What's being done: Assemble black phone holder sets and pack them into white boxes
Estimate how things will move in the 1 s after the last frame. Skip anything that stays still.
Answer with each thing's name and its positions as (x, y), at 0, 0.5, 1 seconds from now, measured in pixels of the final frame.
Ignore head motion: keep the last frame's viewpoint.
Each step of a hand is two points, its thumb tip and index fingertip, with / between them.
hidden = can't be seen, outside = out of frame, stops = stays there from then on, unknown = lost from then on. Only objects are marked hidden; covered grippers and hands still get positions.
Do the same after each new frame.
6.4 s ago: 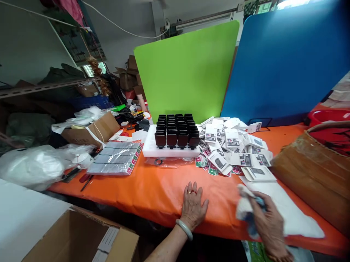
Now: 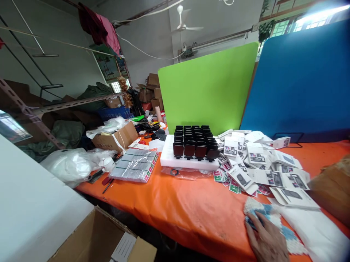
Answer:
blue and white cloth: (269, 220) (270, 220) (262, 220)
right hand: (247, 223)/(248, 214) (248, 223)/(249, 214) (273, 223)/(274, 226)

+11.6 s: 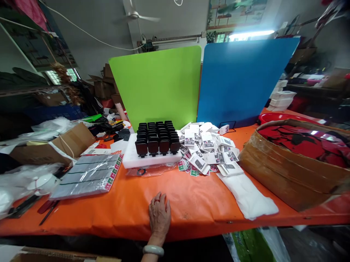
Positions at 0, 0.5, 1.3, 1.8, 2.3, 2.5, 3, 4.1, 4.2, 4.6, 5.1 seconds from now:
black folding phone holder: (174, 147) (174, 147) (174, 147) (172, 148) (173, 148) (173, 148) (172, 138) (185, 211) stops
left hand: (166, 201)/(165, 195) (166, 201)/(165, 195) (164, 204)/(164, 197) (165, 204)/(165, 197) (164, 204)/(165, 196) (166, 182)/(164, 172) (168, 170)/(171, 164) (174, 201)/(191, 211) (175, 202)/(192, 212) (185, 209)/(188, 216) (175, 201)/(190, 211)

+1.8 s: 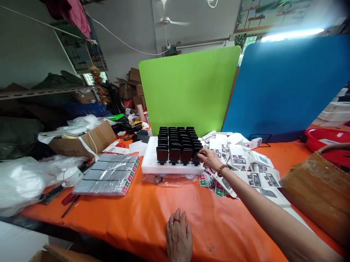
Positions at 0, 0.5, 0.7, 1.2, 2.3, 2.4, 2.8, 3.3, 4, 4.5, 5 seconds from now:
black folding phone holder: (196, 157) (197, 157) (197, 157) (202, 148) (217, 246) (217, 243) (217, 248) (214, 244) (187, 221) stops
left hand: (185, 223)/(185, 213) (183, 222)/(184, 212) (187, 196)/(186, 184) (190, 182)/(192, 176) (201, 227)/(225, 247) (202, 228)/(226, 249) (220, 245)/(222, 255) (201, 227)/(222, 246) (182, 216)/(191, 220) (182, 216)/(191, 221) (184, 217)/(192, 217)
right hand: (199, 155)/(198, 155) (198, 152)/(199, 155) (199, 154)/(199, 156) (203, 145)/(204, 146) (220, 214)/(212, 205) (221, 215)/(214, 206) (226, 217)/(216, 206) (220, 227)/(212, 219) (209, 235)/(206, 221) (210, 233)/(205, 222) (210, 232)/(205, 221)

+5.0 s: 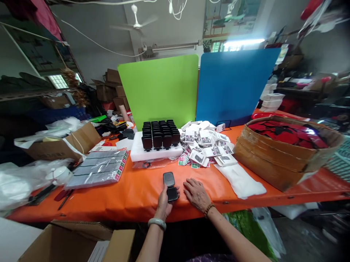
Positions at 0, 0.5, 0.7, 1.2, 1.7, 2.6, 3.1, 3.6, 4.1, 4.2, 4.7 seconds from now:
small white printed box: (199, 157) (199, 157) (202, 151) (206, 159) stops
small white printed box: hidden hidden hidden (201, 142) (201, 142) (188, 149) (188, 156) stops
right hand: (186, 189)/(183, 184) (190, 179)/(188, 176) (193, 166)/(192, 164) (197, 179)/(194, 177) (197, 181)/(194, 176) (182, 164)/(181, 164) (183, 173)/(181, 175) (181, 186)/(178, 180) stops

